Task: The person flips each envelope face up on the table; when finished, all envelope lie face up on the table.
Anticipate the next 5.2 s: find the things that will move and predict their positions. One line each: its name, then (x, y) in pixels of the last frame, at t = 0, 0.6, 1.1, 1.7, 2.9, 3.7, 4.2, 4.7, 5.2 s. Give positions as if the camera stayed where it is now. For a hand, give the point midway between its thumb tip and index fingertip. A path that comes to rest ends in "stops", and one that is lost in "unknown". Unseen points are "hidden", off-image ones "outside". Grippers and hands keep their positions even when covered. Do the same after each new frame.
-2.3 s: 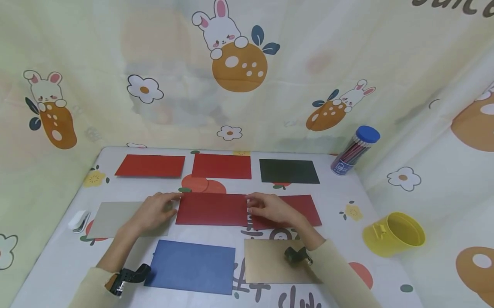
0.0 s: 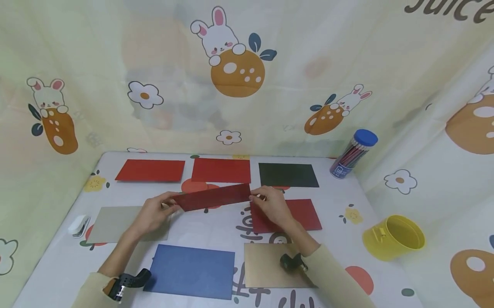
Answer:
dark red envelope: (213, 198) (211, 203) (211, 207) (209, 211) stops
left hand: (191, 200) (187, 196) (188, 198) (188, 204) (203, 172) (200, 168) (200, 164) (198, 165) (201, 173)
right hand: (257, 194) (255, 201) (253, 202) (251, 206) (259, 173) (259, 171) (262, 166) (261, 167) (261, 174)

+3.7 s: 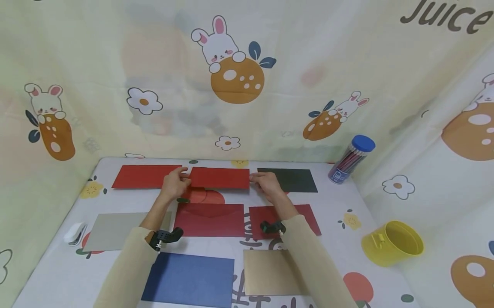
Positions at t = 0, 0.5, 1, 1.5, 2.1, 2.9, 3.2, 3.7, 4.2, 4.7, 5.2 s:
dark red envelope: (283, 222) (283, 222) (283, 222) (283, 222) (283, 222) (283, 222) (283, 222) (284, 222) (284, 220) (284, 211) (285, 207)
left hand: (199, 173) (199, 169) (197, 170) (199, 179) (198, 181) (237, 197) (252, 214) (257, 219) (258, 217) (256, 209) (256, 206)
right hand: (258, 176) (261, 171) (260, 172) (260, 179) (259, 181) (289, 191) (317, 207) (323, 214) (321, 211) (323, 203) (325, 202)

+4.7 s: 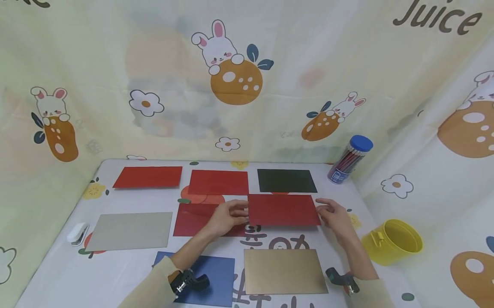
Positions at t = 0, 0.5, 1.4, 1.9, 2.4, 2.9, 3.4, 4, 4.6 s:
left hand: (256, 209) (256, 206) (256, 205) (257, 206) (258, 213) (258, 217) (253, 227) (253, 242) (251, 237)
right hand: (323, 203) (325, 201) (322, 203) (319, 208) (317, 211) (315, 213) (321, 234) (321, 237) (321, 228)

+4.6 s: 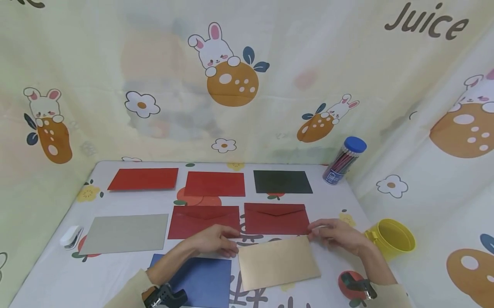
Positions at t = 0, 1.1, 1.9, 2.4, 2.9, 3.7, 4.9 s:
gold envelope: (279, 263) (281, 256) (277, 251) (277, 245) (279, 234) (272, 218) (275, 250)
left hand: (247, 238) (247, 237) (250, 234) (248, 227) (246, 222) (244, 214) (247, 230)
right hand: (317, 228) (315, 229) (313, 228) (313, 224) (312, 216) (311, 213) (311, 225)

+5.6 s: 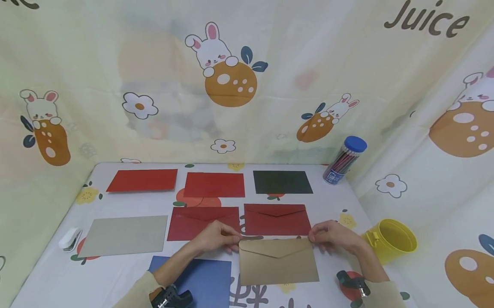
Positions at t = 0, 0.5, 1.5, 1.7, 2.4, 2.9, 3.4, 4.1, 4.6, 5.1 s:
blue envelope: (188, 283) (188, 283) (188, 283) (188, 283) (188, 283) (188, 283) (188, 283) (184, 277) (185, 279) (188, 266)
left hand: (250, 236) (249, 237) (243, 235) (231, 233) (173, 239) (160, 245) (161, 245) (164, 245) (163, 249) (163, 239)
right hand: (317, 236) (317, 237) (315, 230) (301, 226) (249, 250) (241, 254) (241, 254) (239, 251) (240, 255) (240, 239)

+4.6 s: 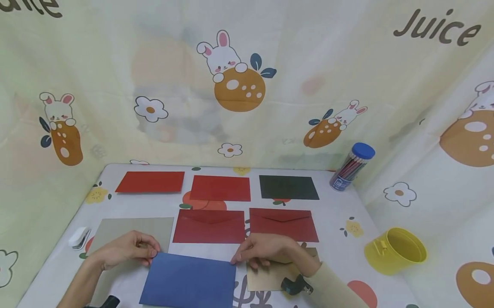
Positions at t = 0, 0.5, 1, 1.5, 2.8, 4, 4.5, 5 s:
blue envelope: (190, 281) (193, 268) (195, 260) (194, 251) (201, 209) (205, 229) (203, 251) (202, 266)
left hand: (169, 250) (169, 241) (172, 236) (172, 230) (172, 219) (177, 221) (179, 230) (178, 242)
right hand: (245, 258) (245, 243) (246, 234) (247, 229) (252, 214) (251, 216) (250, 231) (249, 244)

